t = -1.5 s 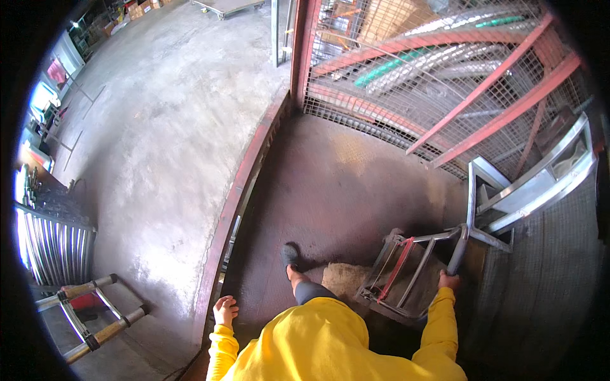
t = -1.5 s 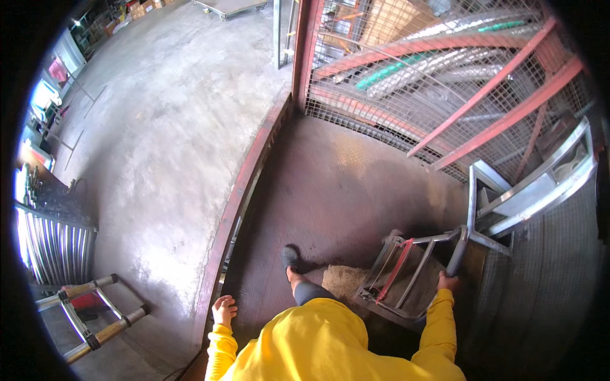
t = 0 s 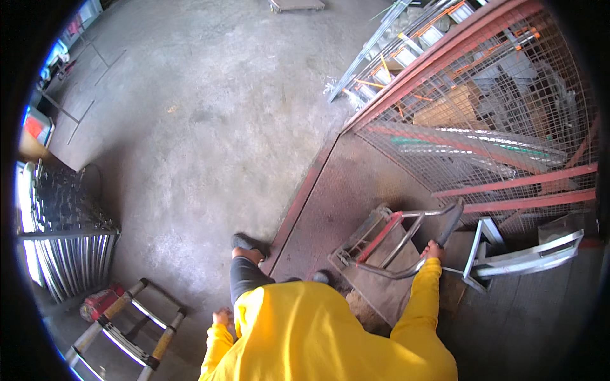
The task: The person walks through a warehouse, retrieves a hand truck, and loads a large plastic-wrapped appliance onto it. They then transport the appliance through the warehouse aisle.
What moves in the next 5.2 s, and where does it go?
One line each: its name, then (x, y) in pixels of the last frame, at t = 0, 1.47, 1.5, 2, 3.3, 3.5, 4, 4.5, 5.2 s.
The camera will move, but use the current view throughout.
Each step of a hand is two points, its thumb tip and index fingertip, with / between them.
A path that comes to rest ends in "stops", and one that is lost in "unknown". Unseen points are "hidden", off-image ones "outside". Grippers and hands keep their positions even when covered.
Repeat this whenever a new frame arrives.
wooden platform hand truck with metal handle and red crossbar: (396, 264) (188, 62) (186, 56) (173, 8) outside outside outside outside outside
right hand: (430, 239)/(429, 246) (199, 47)/(204, 56) (196, 41)/(200, 51) outside outside outside outside outside outside

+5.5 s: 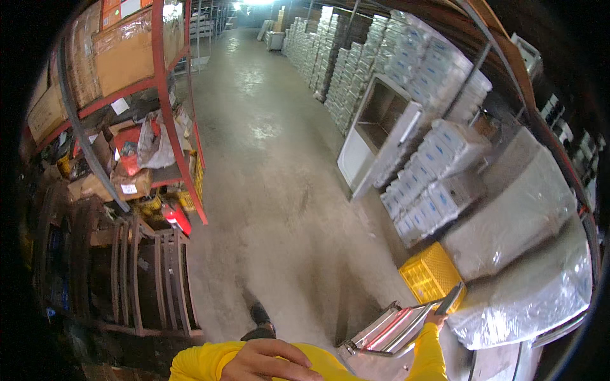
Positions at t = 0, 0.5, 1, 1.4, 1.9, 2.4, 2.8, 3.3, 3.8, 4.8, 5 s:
wooden platform hand truck with metal handle and red crossbar: (398, 335) (348, 243) (317, 164) (298, 129) (283, 91) (274, 72) (268, 63) (264, 56) (260, 50) (258, 44) (257, 41)
left hand: outside (236, 88)/(239, 98) (237, 53)/(240, 54) (241, 37)/(241, 39) (245, 32)/(245, 33) (241, 25)/(242, 26) (241, 24)/(241, 24) (239, 21)/(239, 22) (242, 21)/(242, 21) stops
right hand: (434, 310)/(445, 314) (382, 228)/(394, 231) (341, 153)/(350, 154) (317, 120)/(325, 121) (297, 83)/(303, 84) (284, 65)/(289, 65) (280, 56)/(283, 56) (274, 49)/(276, 48) (269, 44)/(271, 44) (265, 40)/(267, 40) (263, 38)/(265, 37)

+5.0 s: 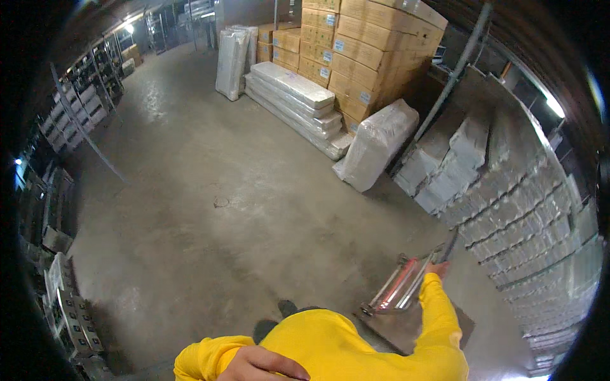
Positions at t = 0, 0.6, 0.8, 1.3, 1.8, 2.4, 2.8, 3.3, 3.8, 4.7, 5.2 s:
wooden platform hand truck with metal handle and red crossbar: (410, 300) (301, 202) (263, 170) (218, 116) (192, 96) (179, 83) (173, 75) (168, 65) (171, 58) (173, 45) (172, 40)
left hand: outside (121, 94)/(121, 102) (122, 83)/(124, 86) (136, 153)/(135, 157) (129, 95)/(129, 96) (126, 108)/(126, 111) (126, 97)/(126, 100) (134, 74)/(134, 76) (140, 72)/(140, 73) (148, 60)/(147, 61) (164, 38)/(165, 39)
right hand: (430, 264)/(445, 263) (327, 172)/(345, 173) (285, 144)/(301, 143) (235, 95)/(243, 93) (206, 75)/(213, 72) (193, 66)/(197, 65) (185, 60)/(188, 60) (178, 54)/(180, 53) (180, 47)/(181, 46) (178, 39)/(179, 39) (173, 38)/(175, 37)

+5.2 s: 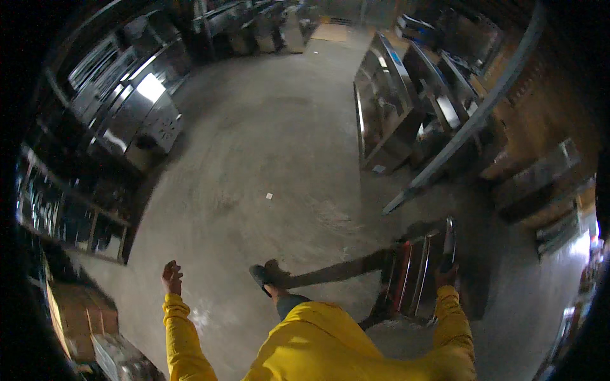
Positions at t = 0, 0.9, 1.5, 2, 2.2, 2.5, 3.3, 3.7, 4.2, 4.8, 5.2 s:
wooden platform hand truck with metal handle and red crossbar: (429, 278) (281, 204) (223, 119) (218, 91) (214, 72) (221, 55) (218, 34) (214, 37) (216, 35) (220, 34) (223, 32)
left hand: (174, 268)/(174, 266) (139, 177)/(139, 178) (149, 144)/(149, 147) (182, 77)/(182, 77) (201, 49)/(203, 50) (209, 39)/(213, 38) (223, 31)/(227, 34) (219, 33)/(222, 33) (208, 36)/(211, 36) (191, 41)/(195, 40) (190, 38)/(196, 37)
right hand: (436, 266)/(453, 259) (280, 215)/(299, 219) (218, 118)/(230, 120) (227, 83)/(234, 81) (225, 63)/(228, 64) (234, 48)/(235, 49) (216, 33)/(220, 34) (211, 36)/(213, 40) (200, 40)/(203, 43) (186, 47)/(190, 48) (187, 45)/(190, 44)

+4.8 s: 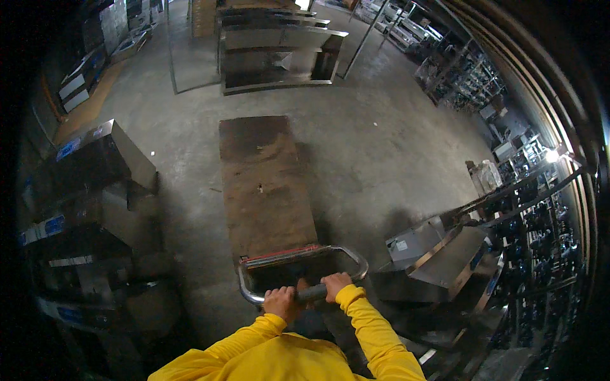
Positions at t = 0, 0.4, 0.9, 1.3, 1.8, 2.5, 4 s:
wooden platform hand truck with metal handle and red crossbar: (267, 198) (262, 188) (274, 163) (278, 137) (256, 122) (220, 88) (132, 61)
left hand: (303, 302)/(292, 294) (315, 293)/(303, 274) (336, 266)/(322, 261) (377, 168)/(374, 163) (365, 129)/(361, 126) (301, 75)/(296, 74) (115, 94)/(113, 90)
right hand: (328, 295)/(323, 284) (340, 273)/(341, 258) (346, 174)/(348, 179) (388, 127)/(392, 125) (367, 105)/(370, 99) (300, 58)/(305, 55) (144, 68)/(150, 63)

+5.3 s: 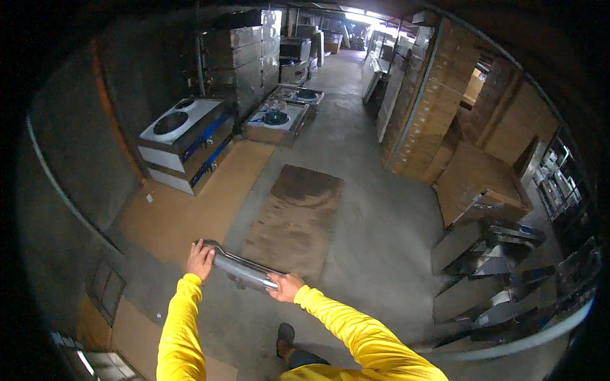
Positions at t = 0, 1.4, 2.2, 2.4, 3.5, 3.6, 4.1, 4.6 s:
wooden platform hand truck with metal handle and red crossbar: (288, 227) (346, 96) (349, 74) (350, 71) (342, 56) (339, 55) (337, 50) (338, 47)
left hand: (213, 253)/(211, 247) (343, 102)/(341, 101) (345, 78)/(343, 77) (345, 75)/(342, 71) (333, 58)/(331, 54) (330, 58)/(328, 54) (327, 52)/(327, 49) (333, 51)/(334, 50)
right hand: (270, 289)/(270, 275) (373, 117)/(374, 116) (365, 84)/(366, 83) (364, 81)/(365, 80) (341, 61)/(341, 61) (339, 60)/(339, 59) (336, 54)/(336, 54) (343, 50)/(344, 52)

